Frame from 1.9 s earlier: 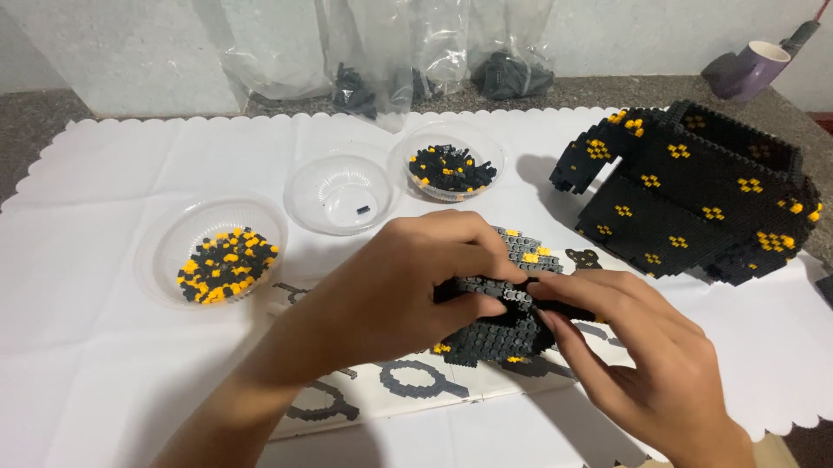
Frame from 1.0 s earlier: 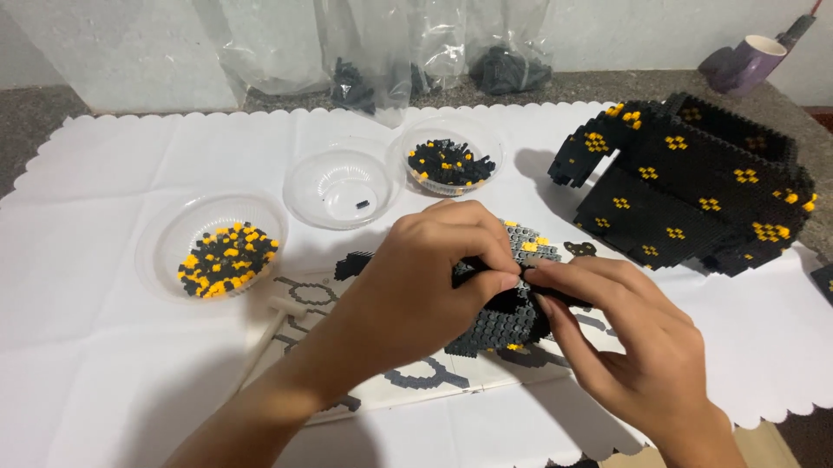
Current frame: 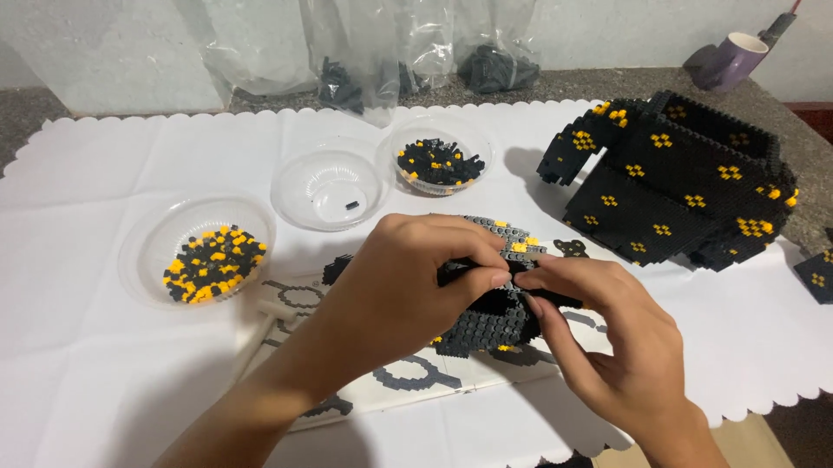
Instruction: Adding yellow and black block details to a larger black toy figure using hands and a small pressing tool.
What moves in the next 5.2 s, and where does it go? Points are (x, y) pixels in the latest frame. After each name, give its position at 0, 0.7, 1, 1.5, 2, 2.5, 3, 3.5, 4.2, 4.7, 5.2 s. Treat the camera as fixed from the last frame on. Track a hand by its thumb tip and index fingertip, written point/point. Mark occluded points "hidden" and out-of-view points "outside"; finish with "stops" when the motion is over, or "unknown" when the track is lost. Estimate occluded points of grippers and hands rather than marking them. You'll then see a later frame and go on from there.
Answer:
black and yellow block bear head: (484, 289) (458, 289) (455, 299) (466, 304) (477, 307) (478, 306) (479, 307) (479, 306) (479, 305) (483, 306) (477, 304)
small white hammer tool: (254, 344) (254, 344) (254, 344) (469, 353) (497, 317) (493, 315) (469, 311) (471, 320) (506, 318) (235, 309) (233, 382)
left hand: (498, 274)/(492, 284) (259, 306)/(259, 277) (263, 378)/(230, 344) (442, 450)/(428, 362) (392, 379)/(450, 315) (409, 362)/(452, 306) (385, 364)/(432, 300) (380, 368)/(430, 309) (402, 372)/(462, 308) (203, 358)/(224, 360) (405, 397)/(425, 349)
right hand: (539, 304)/(543, 260) (542, 307)/(552, 257) (519, 350)/(536, 265) (519, 354)/(535, 256) (524, 351)/(573, 206) (526, 351)/(583, 203) (527, 352)/(569, 207) (526, 353)/(570, 205) (524, 356)/(559, 210) (526, 354)/(568, 209) (512, 363)/(560, 233)

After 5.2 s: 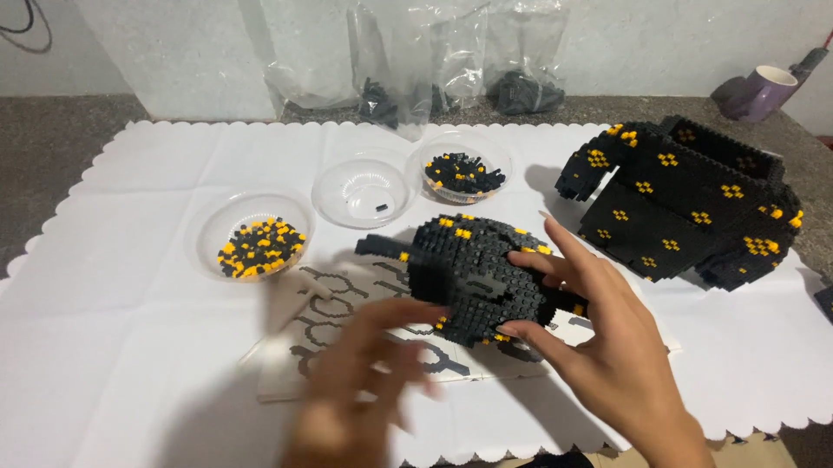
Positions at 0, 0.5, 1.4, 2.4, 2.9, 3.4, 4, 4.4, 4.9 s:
left hand: (415, 345)/(434, 313) (485, 310)/(473, 290) (484, 308)/(464, 258) (491, 307)/(487, 289) (446, 273)/(463, 256) (434, 256)/(467, 225) (460, 280)/(459, 233) (454, 299)/(455, 249) (476, 293)/(477, 250)
right hand: (506, 328)/(549, 219) (498, 345)/(546, 224) (490, 349)/(562, 236) (507, 331)/(551, 204) (516, 320)/(547, 195) (526, 306)/(546, 183) (529, 304)/(549, 193) (533, 322)/(543, 223) (535, 323)/(539, 253)

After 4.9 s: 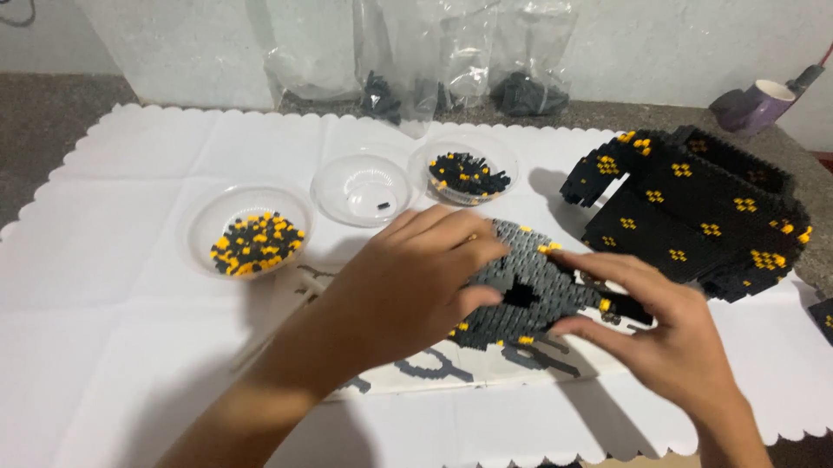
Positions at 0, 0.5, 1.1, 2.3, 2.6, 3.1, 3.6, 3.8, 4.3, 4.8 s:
black and yellow block bear head: (505, 285) (509, 292) (494, 262) (497, 239) (437, 176) (395, 238) (381, 198) (398, 222) (447, 276) (437, 269)
left hand: (494, 302)/(498, 257) (505, 253)/(532, 230) (517, 187)/(533, 197) (509, 283)/(509, 175) (437, 206)/(410, 87) (409, 273)/(368, 157) (404, 233)/(344, 115) (423, 254)/(368, 143) (457, 310)/(438, 218) (451, 301)/(430, 215)
right hand: (553, 335)/(561, 262) (560, 313)/(565, 241) (568, 261)/(572, 188) (514, 293)/(544, 216) (609, 234)/(572, 196) (539, 226)/(501, 195) (560, 211)/(521, 193) (562, 211)/(523, 190) (581, 212)/(517, 197) (545, 239)/(508, 192)

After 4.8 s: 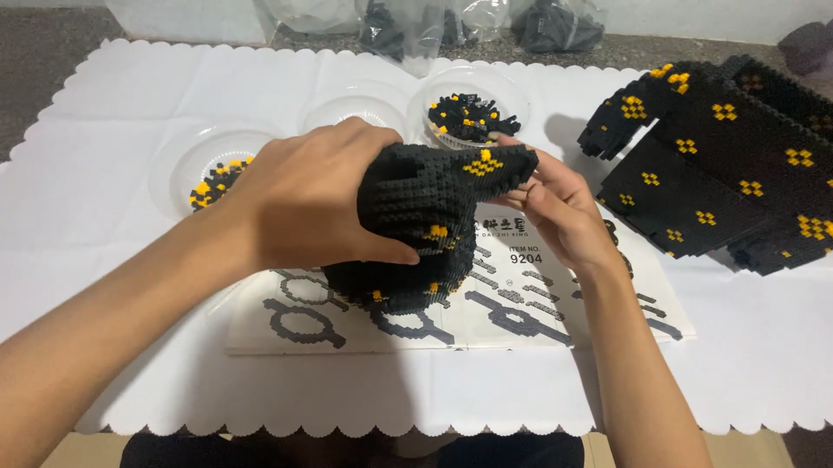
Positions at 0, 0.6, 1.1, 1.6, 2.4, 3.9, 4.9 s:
black and yellow block bear head: (406, 224) (338, 225) (318, 229) (309, 235) (310, 240) (303, 235) (303, 234)
left hand: (414, 260)/(399, 161) (334, 255)/(325, 176) (311, 227)/(309, 130) (289, 194)/(328, 166) (284, 200)/(326, 162) (224, 175)/(281, 189) (234, 185)/(296, 182)
right hand: (531, 192)/(499, 137) (469, 226)/(448, 147) (475, 210)/(448, 170) (477, 216)/(453, 171) (474, 220)/(451, 174) stops

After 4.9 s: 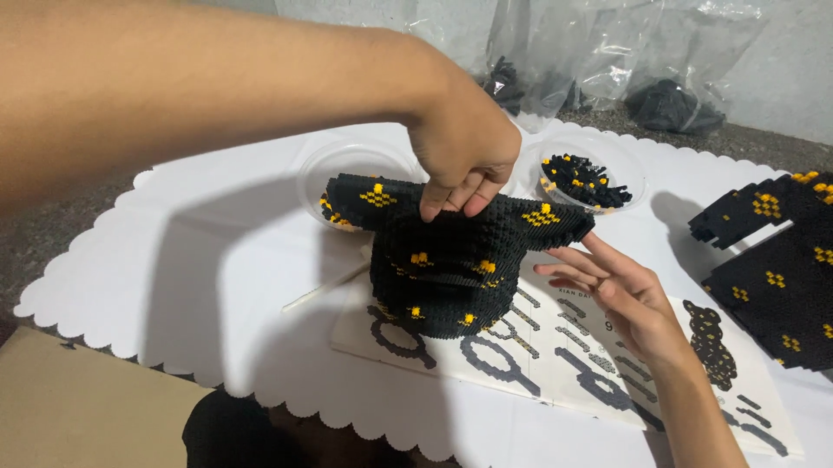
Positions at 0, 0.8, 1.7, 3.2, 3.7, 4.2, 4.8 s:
left hand: (418, 209)/(459, 215) (360, 137)/(382, 152) (430, 185)/(448, 213) (476, 200)/(470, 200) (451, 217)/(487, 216) (457, 235)/(480, 215) (474, 221)/(482, 214)

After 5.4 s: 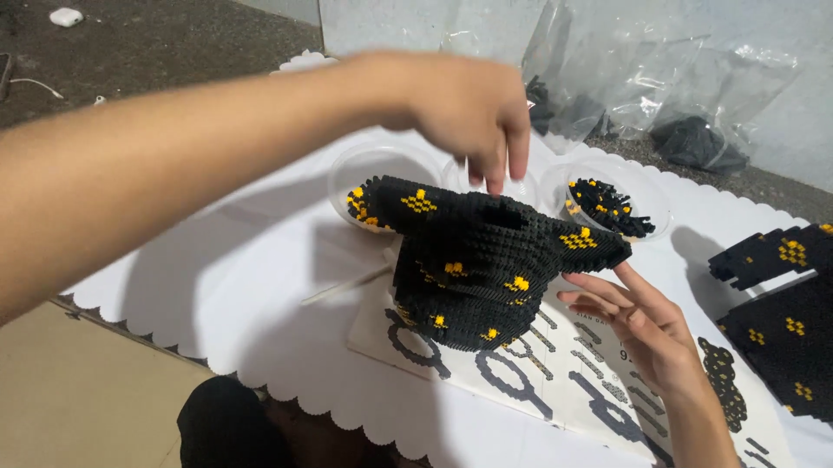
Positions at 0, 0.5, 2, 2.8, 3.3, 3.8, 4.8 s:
black and yellow block bear head: (472, 270) (474, 273) (479, 271) (570, 266) (581, 270) (574, 263) (589, 275)
left hand: (490, 176)/(513, 184) (524, 242)/(524, 222) (467, 252)/(475, 163) (559, 319)/(562, 223) (546, 319)/(576, 243) (562, 320)/(572, 272) (560, 333)/(580, 279)
right hand: (634, 318)/(622, 266) (635, 316)/(622, 265) (652, 305)/(633, 259) (735, 276)/(693, 259) (755, 342)/(788, 318) (583, 316)/(615, 299) (588, 313)/(623, 291)

